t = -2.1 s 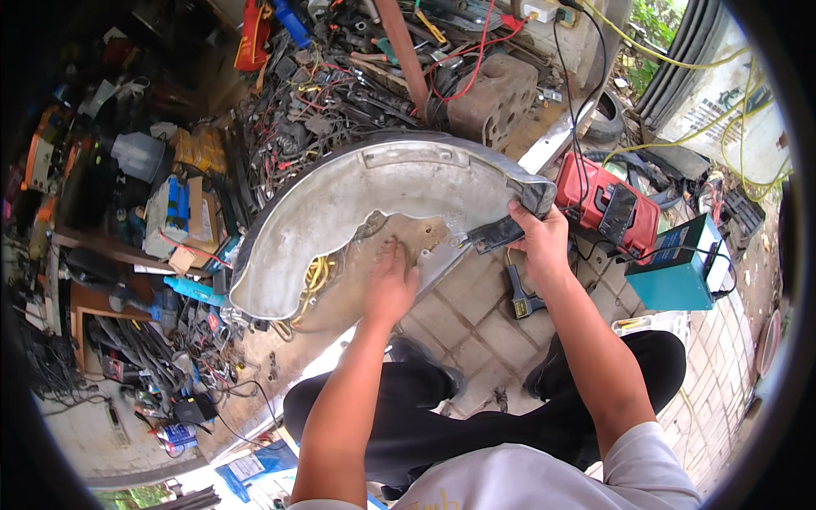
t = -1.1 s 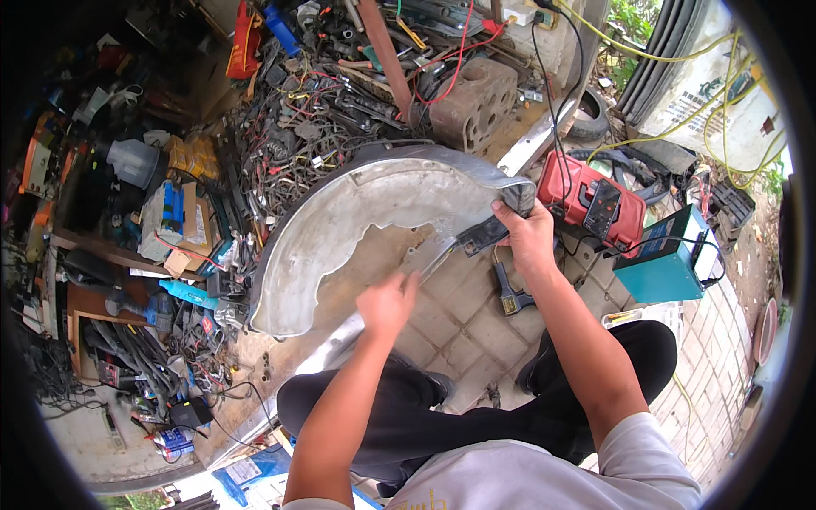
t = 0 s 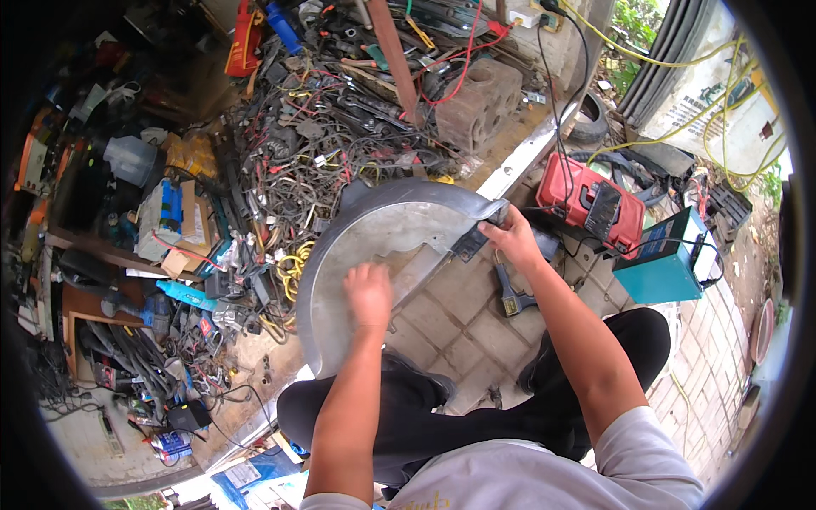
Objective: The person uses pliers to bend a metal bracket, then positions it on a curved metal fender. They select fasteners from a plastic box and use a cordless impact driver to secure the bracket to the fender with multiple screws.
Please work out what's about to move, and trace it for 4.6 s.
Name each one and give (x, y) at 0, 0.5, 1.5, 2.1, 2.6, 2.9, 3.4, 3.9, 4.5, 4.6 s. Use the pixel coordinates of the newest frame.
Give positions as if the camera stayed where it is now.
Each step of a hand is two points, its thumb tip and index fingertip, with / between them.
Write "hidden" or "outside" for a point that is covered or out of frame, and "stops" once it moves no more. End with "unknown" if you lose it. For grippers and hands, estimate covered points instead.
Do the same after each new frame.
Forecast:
clear plastic compartment box: (653, 310) (653, 310) (653, 310) (653, 310) (653, 310) (653, 310) (653, 310) (680, 325) (650, 340) (645, 342)
yellow-handled pliers: (622, 307) (622, 307) (622, 307) (622, 307) (622, 307) (586, 280) (577, 287) stops
left hand: (383, 274)/(382, 270) (468, 329)/(466, 308) (448, 318)/(458, 316) (391, 332)/(379, 341) (427, 363)/(422, 365) (433, 361)/(424, 358) (413, 341)/(402, 341) (420, 348)/(407, 349) stops
right hand: (480, 226)/(486, 210) (461, 296)/(444, 299) (494, 281)/(478, 259) (544, 373)/(547, 346) (562, 318)/(566, 310) (560, 309)/(560, 299) (569, 341)/(576, 335) (586, 364)/(591, 361) (567, 369)/(577, 366) (569, 370)/(576, 368)

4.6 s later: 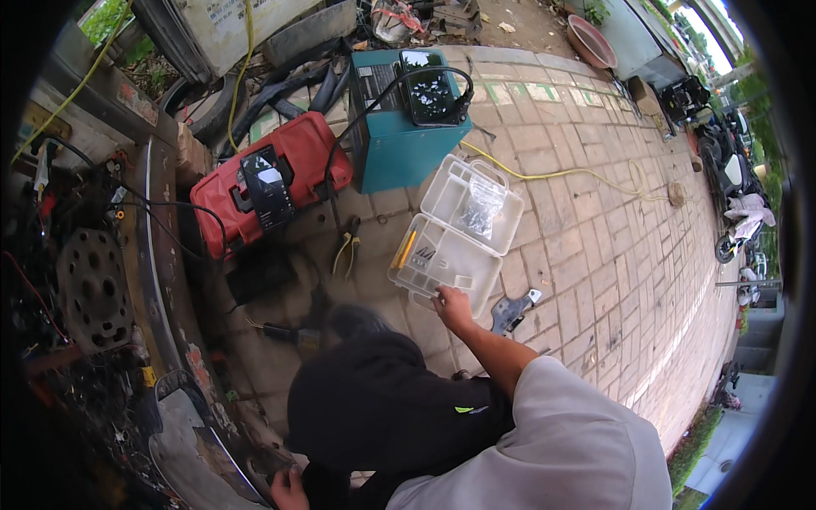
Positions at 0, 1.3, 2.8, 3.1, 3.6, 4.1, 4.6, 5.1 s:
left hand: (293, 469)/(292, 469) (298, 469)/(299, 470) (302, 472)/(301, 472) (303, 473)/(301, 471) (304, 471)/(302, 469) (314, 464)/(318, 460) (300, 466)/(290, 449) (291, 451)/(297, 443)
right hand: (432, 298)/(437, 289) (442, 279)/(440, 274) (458, 271)/(462, 266) (458, 265)/(461, 262) (469, 262)/(470, 257) (447, 201)/(451, 201) (297, 462)/(298, 453) (273, 421)/(263, 413)

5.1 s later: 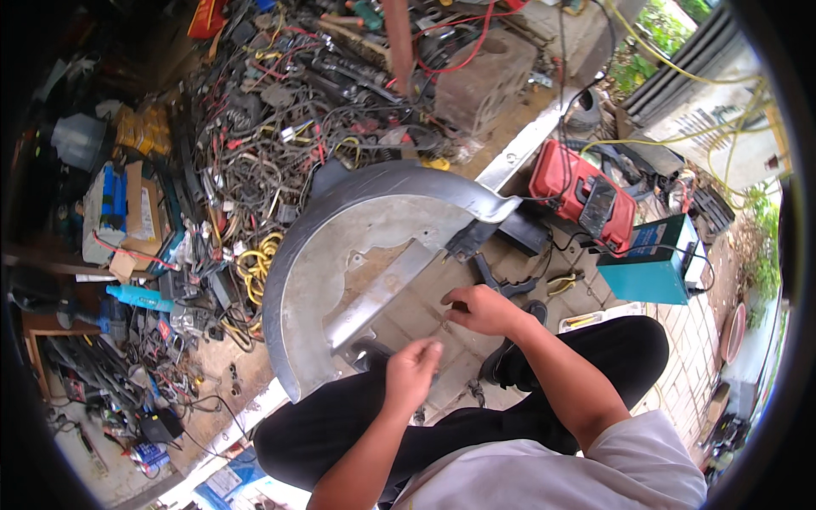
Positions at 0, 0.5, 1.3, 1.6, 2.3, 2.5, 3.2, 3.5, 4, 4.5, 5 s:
left hand: (439, 346)/(439, 345) (464, 394)/(462, 391) (469, 400)/(468, 398) stops
right hand: (453, 313)/(447, 299) (423, 314)/(399, 284) (416, 326)/(383, 294) (420, 321)/(397, 287) (421, 311)/(405, 276) (423, 320)/(405, 284) (413, 314)/(389, 286) (412, 326)/(383, 298) (413, 328)/(391, 296) (428, 312)/(407, 277) (418, 321)/(400, 285)

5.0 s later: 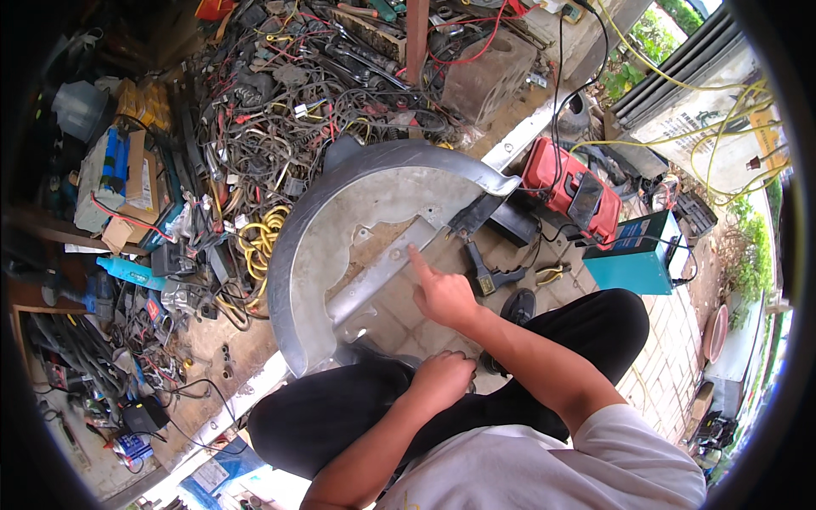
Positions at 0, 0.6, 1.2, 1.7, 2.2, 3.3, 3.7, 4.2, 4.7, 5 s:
black hot-stapler gun with yellow label: (487, 275) (487, 275) (487, 275) (487, 275) (472, 276) (582, 293) (586, 300) (583, 294) (582, 289) (579, 287)
left hand: (468, 377)/(466, 376) (465, 380)/(461, 376) (406, 290)/(411, 290) (418, 285)/(419, 287) (429, 315)/(430, 310) (414, 340)/(411, 312) (421, 345)/(420, 313) (422, 334)/(422, 300) stops
right hand: (417, 300)/(401, 263) (403, 313)/(380, 286) (429, 306)/(411, 316) (455, 315)/(456, 312) (482, 282)/(482, 278) (576, 333)/(571, 301) (582, 338)/(580, 301) (580, 329)/(574, 291) (584, 331)/(566, 292) (582, 333)/(562, 302)

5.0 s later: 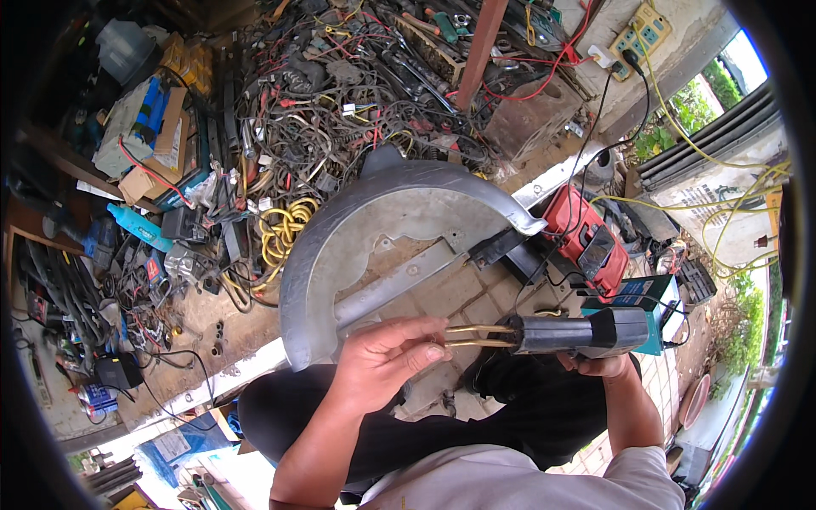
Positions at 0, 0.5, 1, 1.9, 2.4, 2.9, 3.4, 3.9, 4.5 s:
black hot-stapler gun with yellow label: (581, 333) (577, 332) (520, 367) (531, 304) (515, 292) (500, 286) (495, 283) (483, 274) (454, 243)
left hand: (434, 354)/(440, 324) (437, 357)/(439, 325) (414, 321)/(419, 303) (379, 258)/(378, 245) (380, 257)/(382, 241) (384, 257)/(382, 241) (383, 254)/(377, 240) stops
right hand: (576, 376)/(562, 344) (575, 376)/(558, 350) (531, 376)/(529, 355) (530, 354)/(534, 315) (522, 338)/(523, 316) (507, 339)/(507, 299) (502, 333)/(503, 301) (491, 328)/(491, 295) (468, 293)/(479, 258)

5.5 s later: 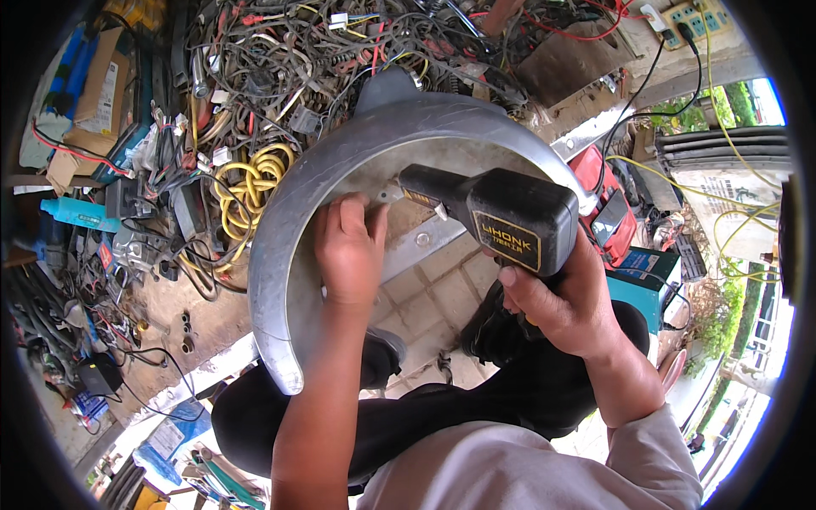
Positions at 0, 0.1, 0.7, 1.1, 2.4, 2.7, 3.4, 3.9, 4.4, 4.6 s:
black hot-stapler gun with yellow label: (497, 214) (490, 213) (477, 209) (476, 210) (478, 203) (480, 192) stops
right hand: (505, 278)/(516, 218) (497, 277)/(510, 214) (488, 270)/(505, 202) (490, 271)/(503, 198) (493, 261)/(501, 185) (498, 254)/(504, 177) (503, 247)/(501, 171) (505, 245)/(504, 176) (502, 255)/(503, 174) (502, 255)/(502, 173)

